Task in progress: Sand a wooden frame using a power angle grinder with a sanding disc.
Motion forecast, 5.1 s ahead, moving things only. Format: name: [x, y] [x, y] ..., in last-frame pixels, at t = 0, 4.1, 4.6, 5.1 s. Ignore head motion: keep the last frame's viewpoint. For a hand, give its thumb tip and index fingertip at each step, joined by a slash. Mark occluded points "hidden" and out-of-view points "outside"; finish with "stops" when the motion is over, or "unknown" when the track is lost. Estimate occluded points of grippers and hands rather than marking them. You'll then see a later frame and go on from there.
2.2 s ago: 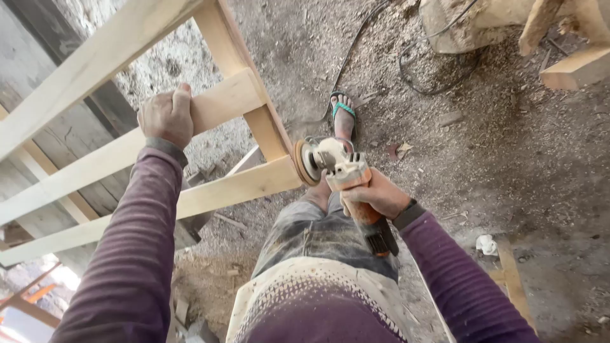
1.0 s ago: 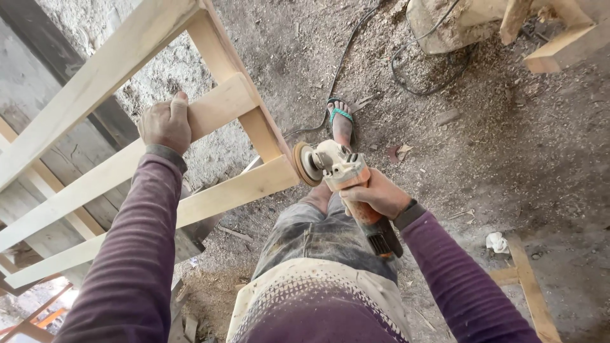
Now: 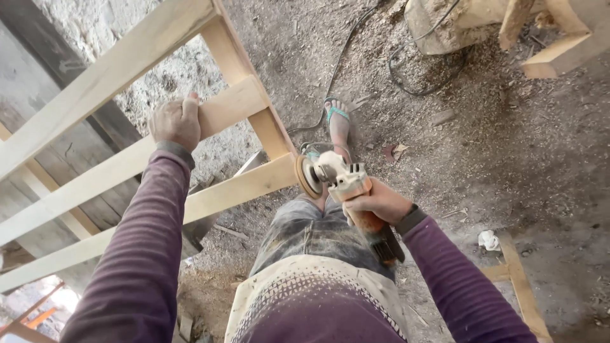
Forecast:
slatted wooden frame: [100, 177] [205, 273] [154, 282] [115, 211]
orange angle grinder with sanding disc: [354, 196] [491, 292] [565, 204] [601, 161]
left hand: [192, 95]/[193, 118] [198, 337]/[208, 310] [150, 300]/[170, 296] [34, 205]/[86, 190]
right hand: [347, 207]/[337, 192] [480, 295]/[487, 267] [552, 216]/[554, 188] [578, 203]/[580, 166]

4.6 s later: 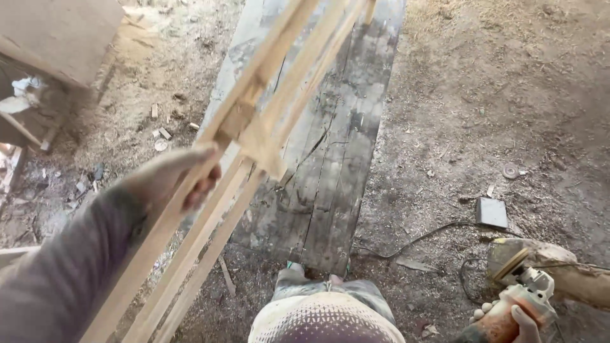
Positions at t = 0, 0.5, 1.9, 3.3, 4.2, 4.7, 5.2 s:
slatted wooden frame: [250, 143] [300, 77] [271, 106] [275, 142] [256, 140] [258, 156] [273, 158]
orange angle grinder with sanding disc: [517, 313] [546, 258] [495, 193] [404, 227] hidden hidden hidden
left hand: [212, 156]/[214, 178] [315, 21]/[304, 53] [240, 202]/[235, 176] [316, 271]/[290, 263] [284, 263]/[270, 255] [292, 281]/[273, 274] [305, 276]/[277, 264]
right hand: [513, 316]/[504, 305] [541, 282]/[530, 269] [486, 195]/[473, 187] [437, 276]/[385, 210] unknown

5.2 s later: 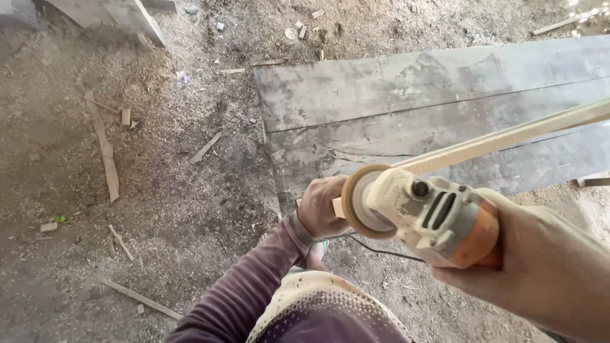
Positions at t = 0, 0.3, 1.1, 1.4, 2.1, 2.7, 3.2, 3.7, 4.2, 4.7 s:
slatted wooden frame: [496, 141] [485, 140] [501, 141] [538, 129] [525, 137] [513, 134] [520, 132] [519, 133] [563, 127] [582, 120]
orange angle grinder with sanding disc: hidden [461, 213] [489, 200] [531, 185] [483, 181] [463, 199] [442, 217] [487, 216] [562, 192] [572, 167]
left hand: [370, 211]/[365, 183] [370, 216]/[365, 188] [368, 218]/[363, 195] [369, 217]/[361, 196] [373, 223]/[362, 198] [370, 222]/[362, 198] [368, 223]/[365, 191] [369, 221]/[356, 198] [356, 218]/[348, 195] [345, 217]/[342, 198]

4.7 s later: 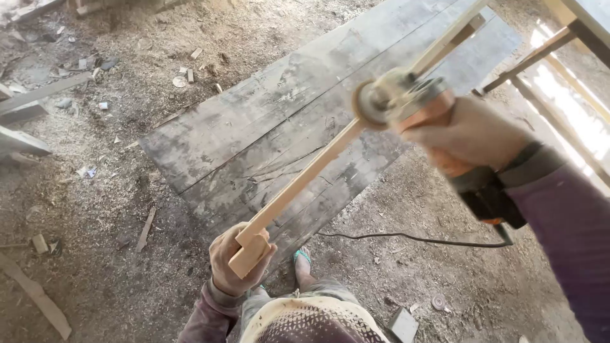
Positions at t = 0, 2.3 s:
orange angle grinder with sanding disc: [427, 114] [470, 65]
right hand: [410, 139]/[399, 126] [465, 90]/[455, 85]

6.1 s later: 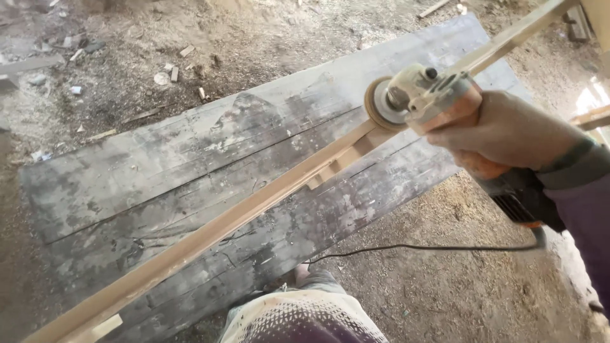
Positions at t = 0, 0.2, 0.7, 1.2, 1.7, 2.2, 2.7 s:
slatted wooden frame: hidden hidden [278, 183] [311, 165] [312, 167] [307, 184] [344, 161]
orange angle grinder with sanding disc: [450, 110] [443, 122] [336, 157] [402, 129] [501, 62] [533, 28] [492, 68]
right hand: [440, 142]/[447, 140] [436, 160]/[448, 156] [327, 204]/[310, 179] [394, 171]/[380, 147] [500, 99]/[490, 95] [519, 51]/[513, 56] [483, 102]/[475, 93]

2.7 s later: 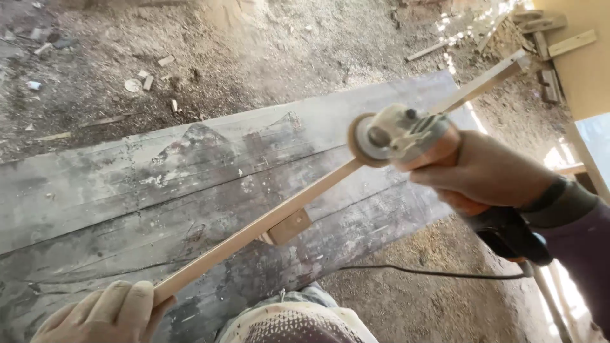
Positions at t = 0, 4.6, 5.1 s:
orange angle grinder with sanding disc: [431, 148] [562, 84] [563, 83]
right hand: [417, 184]/[414, 170] [536, 108]/[531, 107] [537, 104]/[531, 104]

